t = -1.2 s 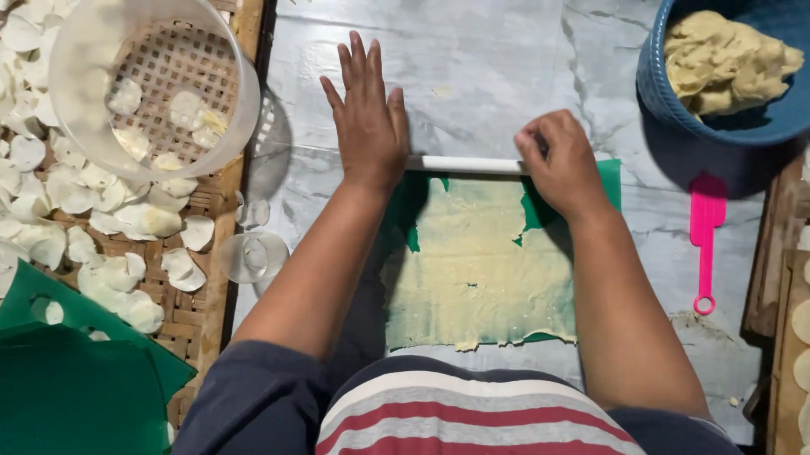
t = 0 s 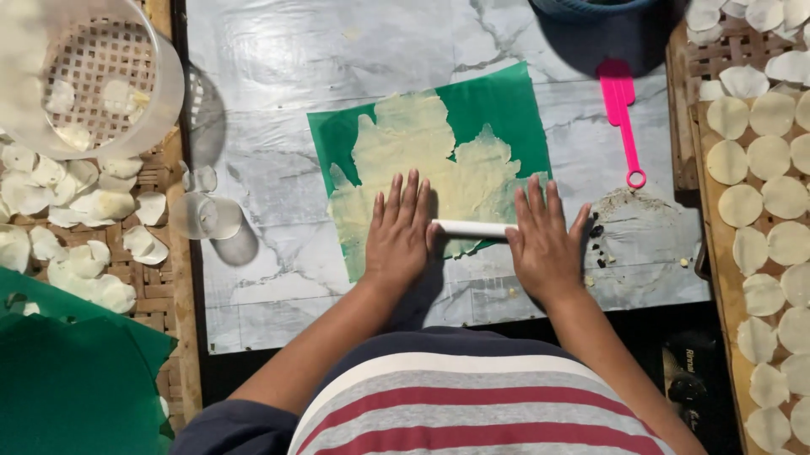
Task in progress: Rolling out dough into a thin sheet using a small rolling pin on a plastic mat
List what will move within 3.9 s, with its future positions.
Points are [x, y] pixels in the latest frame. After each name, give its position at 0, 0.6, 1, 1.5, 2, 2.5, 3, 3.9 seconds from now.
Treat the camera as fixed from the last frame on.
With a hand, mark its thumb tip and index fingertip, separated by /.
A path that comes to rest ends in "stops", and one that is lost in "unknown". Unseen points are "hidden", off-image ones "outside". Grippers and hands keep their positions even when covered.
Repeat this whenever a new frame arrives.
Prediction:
white rolling pin: [478, 230] [480, 256] [521, 196] [576, 170] [578, 168] [432, 236] [457, 184] [405, 89]
green plastic mat: [433, 171] [433, 171] [467, 196] [449, 194] [411, 177] [411, 178] [408, 169] [408, 169]
thin dough sheet: [430, 183] [447, 224] [459, 208] [447, 207] [422, 193] [435, 187] [429, 175] [428, 186]
small dough scrap: hidden hidden hidden hidden [480, 250] hidden hidden [476, 220]
left hand: [437, 222]/[427, 180] [427, 266]/[414, 224] [434, 248]/[417, 194] [426, 245]/[399, 196] [421, 254]/[390, 205] [401, 204]/[397, 162] [400, 125]/[378, 86] [391, 152]/[387, 145]
right hand: [510, 227]/[518, 190] [531, 289]/[534, 269] [531, 260]/[544, 241] [579, 238]/[595, 225] [583, 238]/[596, 221] [482, 254]/[470, 222] [449, 153]/[466, 114] [483, 234]/[485, 223]

